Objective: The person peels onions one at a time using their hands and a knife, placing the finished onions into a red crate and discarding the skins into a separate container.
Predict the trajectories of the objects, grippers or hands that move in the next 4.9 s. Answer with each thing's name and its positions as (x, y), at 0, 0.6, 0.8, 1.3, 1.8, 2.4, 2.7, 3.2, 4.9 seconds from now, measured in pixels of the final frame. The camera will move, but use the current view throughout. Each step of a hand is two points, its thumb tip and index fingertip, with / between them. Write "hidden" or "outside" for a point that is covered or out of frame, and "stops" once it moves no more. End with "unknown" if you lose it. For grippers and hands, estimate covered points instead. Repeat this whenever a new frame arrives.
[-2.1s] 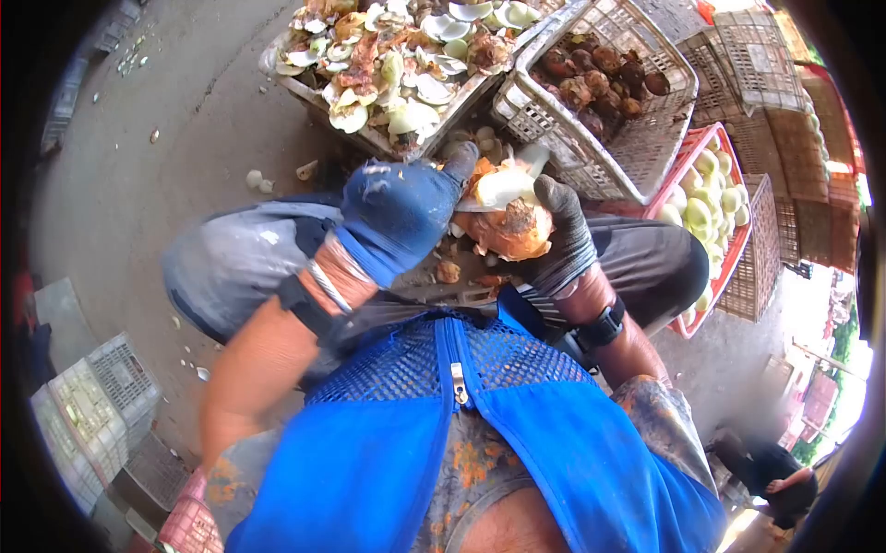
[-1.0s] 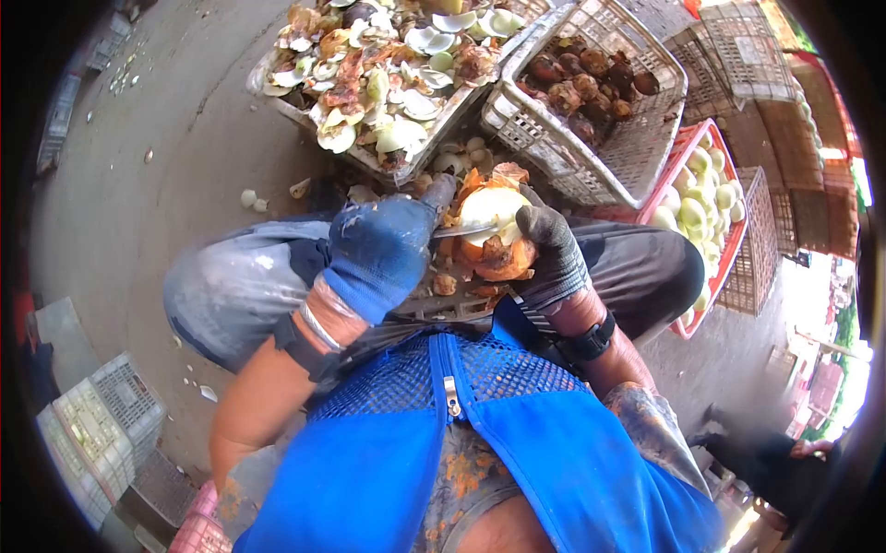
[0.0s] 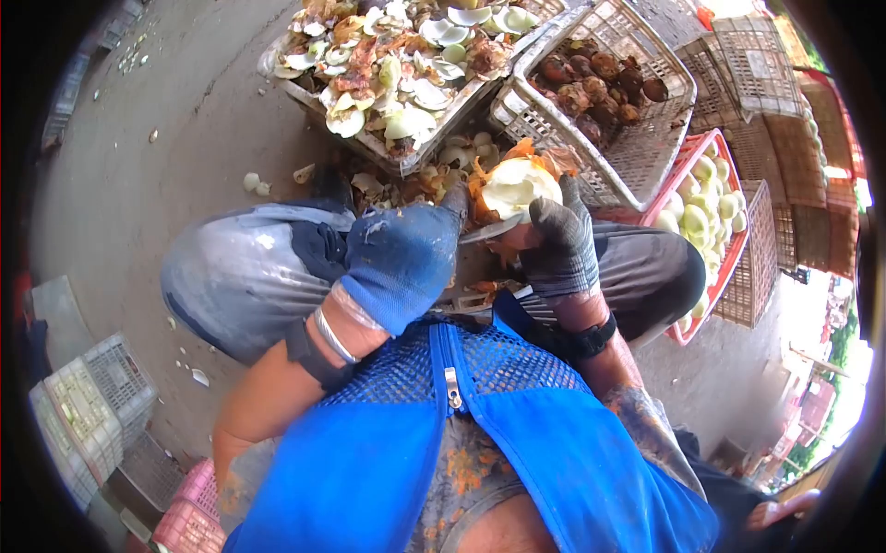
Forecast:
curved knife: (485, 232) (460, 223) (483, 228) (473, 214) (489, 220) (480, 196) (473, 221) (478, 207) hidden
orange-skinned onion: (518, 198) (512, 195) (514, 188) (510, 188) (517, 186) (535, 190) (517, 196) (538, 190) (505, 207)
left hand: (439, 231)/(454, 188) (451, 243)/(456, 205) (450, 243)/(461, 195) (458, 231)/(458, 198) (458, 232)/(466, 184) (465, 223)/(459, 209) (465, 233)/(466, 214) (453, 234)/(469, 189) (470, 170)/(473, 140)
right hand: (540, 201)/(525, 160) (541, 199)/(521, 156) (526, 194)/(526, 156) (517, 198)/(523, 160) (524, 198)/(530, 158) (577, 184)/(532, 154) (553, 193)/(513, 166) (585, 178)/(538, 153) (519, 219)/(506, 185)

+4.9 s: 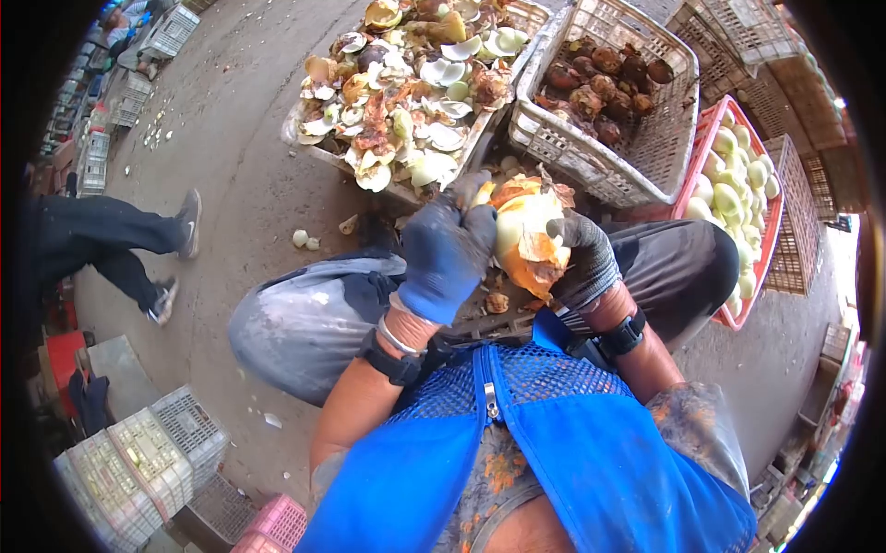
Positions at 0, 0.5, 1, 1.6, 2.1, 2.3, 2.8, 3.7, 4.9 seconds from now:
curved knife: hidden hidden hidden (501, 214) (450, 199) hidden hidden (432, 191) (396, 158)
orange-skinned onion: (529, 232) (535, 214) (521, 202) (534, 197) (529, 210) (552, 188) (528, 207) (518, 241) (512, 248)
left hand: (486, 207)/(483, 179) (431, 190)/(430, 185) (447, 210)/(447, 180) (466, 225)/(483, 168) (445, 228)/(449, 203) (448, 230)/(442, 217) (467, 243)/(471, 178) (436, 219)/(432, 184) (449, 199)/(443, 198)
right hand: (542, 242)/(527, 211) (570, 199)/(532, 196) (543, 183)/(513, 185) (545, 211)/(527, 187) (557, 209)/(537, 195) (571, 188)/(535, 179) (559, 192)/(521, 188) (546, 231)/(509, 195) (523, 255)/(507, 187)

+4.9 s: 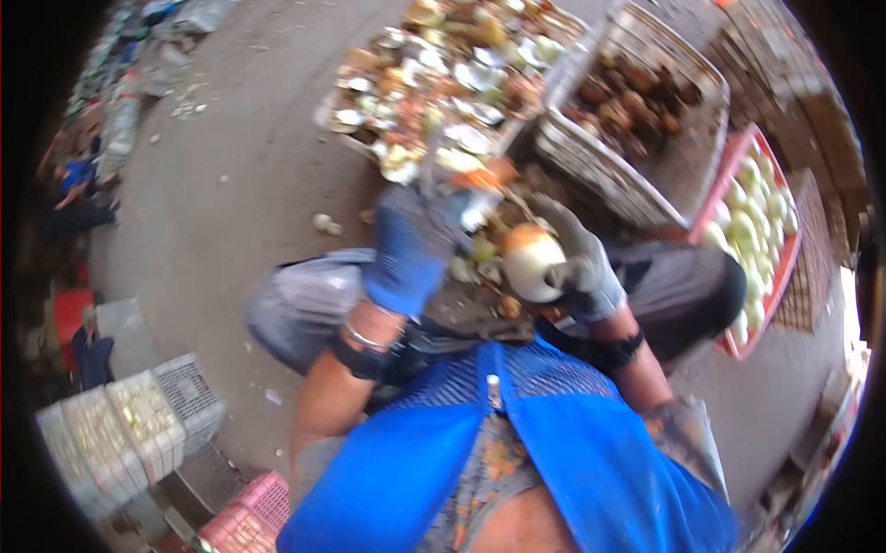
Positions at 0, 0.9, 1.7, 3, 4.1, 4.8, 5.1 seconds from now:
curved knife: (431, 163) (462, 207) (509, 237) (488, 203) (505, 273) (488, 244) (474, 207)
orange-skinned onion: (533, 263) (530, 261) (524, 259) (529, 249) (561, 268) (540, 282) (526, 267)
left hand: (478, 210)/(473, 207) (448, 236)/(450, 204) (507, 258)/(505, 222) (505, 251)/(502, 242) (469, 284)/(497, 231) (506, 275)/(503, 268) (504, 230)/(497, 228)
right hand: (542, 272)/(535, 203) (529, 282)/(540, 197) (518, 283)/(536, 200) (543, 266)/(540, 185) (583, 264)/(552, 225) (558, 286)/(532, 228) (520, 307)/(536, 199)

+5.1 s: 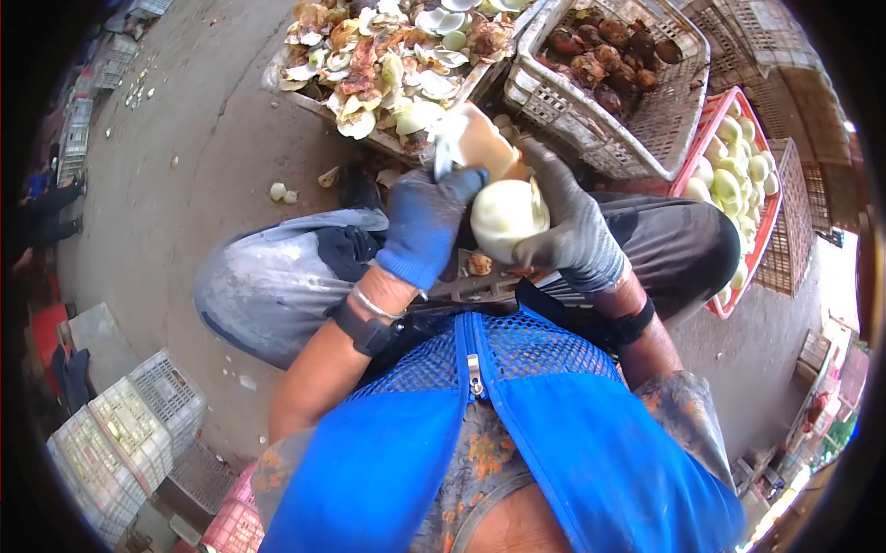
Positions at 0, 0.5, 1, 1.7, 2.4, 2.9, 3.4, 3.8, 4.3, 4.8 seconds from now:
curved knife: (443, 155) (447, 144) (483, 173) (534, 186) (482, 149) (504, 239) (470, 133) (497, 110) (517, 117) (561, 69)
orange-skinned onion: (509, 218) (546, 195) (548, 206) (584, 216) (799, 243) hidden hidden hidden hidden hidden
reddish-brown onion: hidden hidden hidden hidden hidden hidden hidden hidden (619, 74) (705, 73)
left hand: (478, 179)/(469, 178) (461, 176)/(434, 132) (511, 213)/(520, 174) (544, 206)/(554, 172) (504, 179)/(498, 171) (493, 270)/(493, 250) (469, 169)/(465, 143) (495, 127)/(490, 114) (513, 145)/(513, 117) (613, 161)/(570, 53)
right hand: (508, 265)/(514, 144) (588, 192)/(546, 133) (589, 215)/(551, 140) (636, 202)/(554, 170) (803, 238)/(806, 222) (752, 163)/(750, 155) (614, 84)/(608, 81) (595, 110)/(595, 112) (609, 66)/(607, 65) (745, 83)/(688, 13)

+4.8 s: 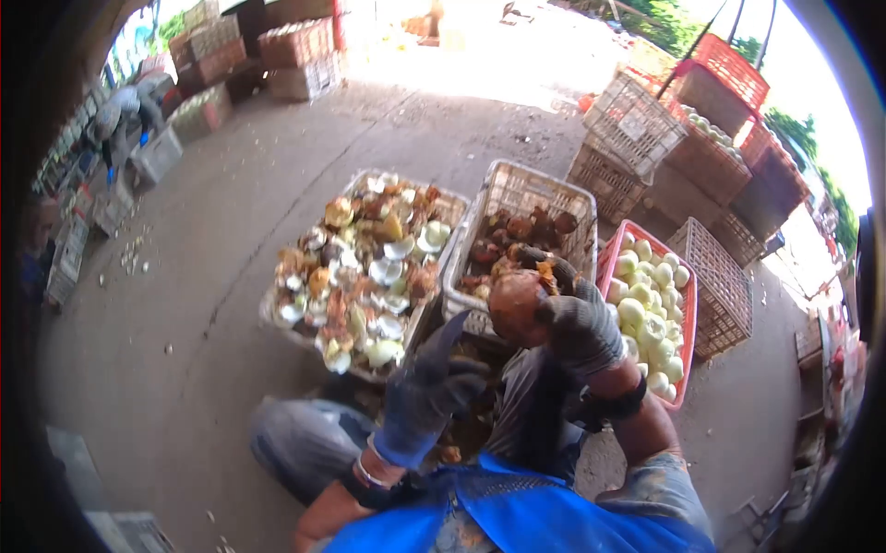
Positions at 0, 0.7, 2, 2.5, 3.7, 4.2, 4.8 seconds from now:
curved knife: (448, 336) (382, 370) (450, 391) (451, 395) (440, 408) (433, 410) (396, 387)
reddish-brown onion: (521, 306) (442, 385) (464, 383) (452, 390) (451, 395) (449, 405) (445, 391)
left hand: (479, 376)/(454, 321) (420, 410)/(419, 372) (416, 407)/(427, 363) (413, 397)/(417, 359) (407, 414)/(417, 377) (415, 401)/(420, 374) (397, 409)/(397, 378)
right hand: (533, 307)/(516, 260) (450, 423)/(450, 335) (466, 394)/(460, 348) (443, 406)/(455, 346) (448, 418)/(452, 351) (453, 423)/(436, 367) (445, 413)/(445, 339)

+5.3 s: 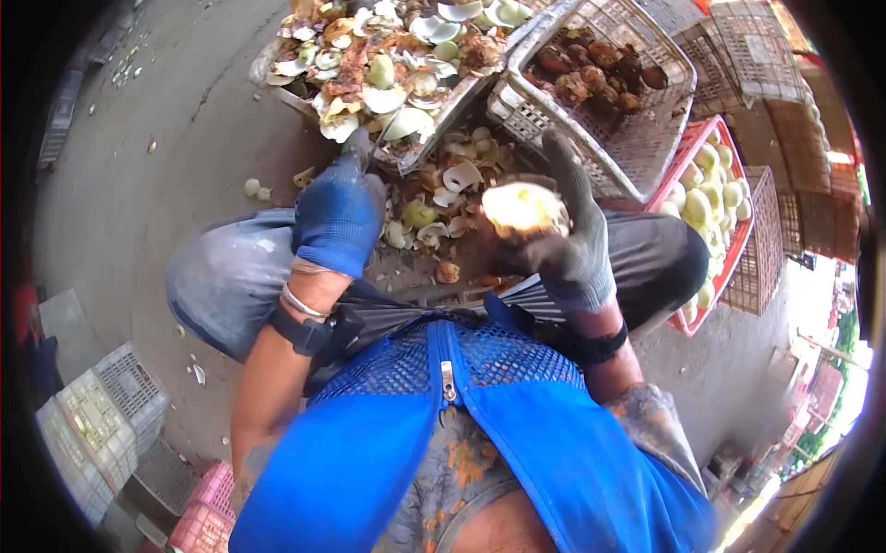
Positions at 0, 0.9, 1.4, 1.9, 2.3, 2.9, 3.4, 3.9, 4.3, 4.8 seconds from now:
curved knife: (377, 141) (466, 219) (465, 205) (466, 231) (443, 195) (409, 144) (379, 128) (506, 188) (517, 197) (468, 148)
reddish-brown onion: (523, 221) (515, 195) (517, 203) (520, 227) (515, 200) (477, 207) (501, 201) (586, 190) (568, 199) (533, 214)
left hand: (375, 177)/(373, 141) (415, 231)/(452, 177) (434, 202)/(462, 150) (453, 252)/(477, 186) (457, 235)/(458, 172) (441, 203)/(441, 195) (438, 213)/(451, 203) (486, 195)/(503, 151) (458, 200)/(483, 158) (480, 189)/(479, 169)
right hand: (513, 249)/(537, 145) (520, 214)/(510, 146) (517, 223)/(511, 158) (512, 258)/(511, 176) (525, 220)/(507, 170) (498, 211)/(485, 150) (478, 246)/(518, 149) (579, 238)/(590, 135) (562, 251)/(566, 142) (533, 261)/(525, 151)

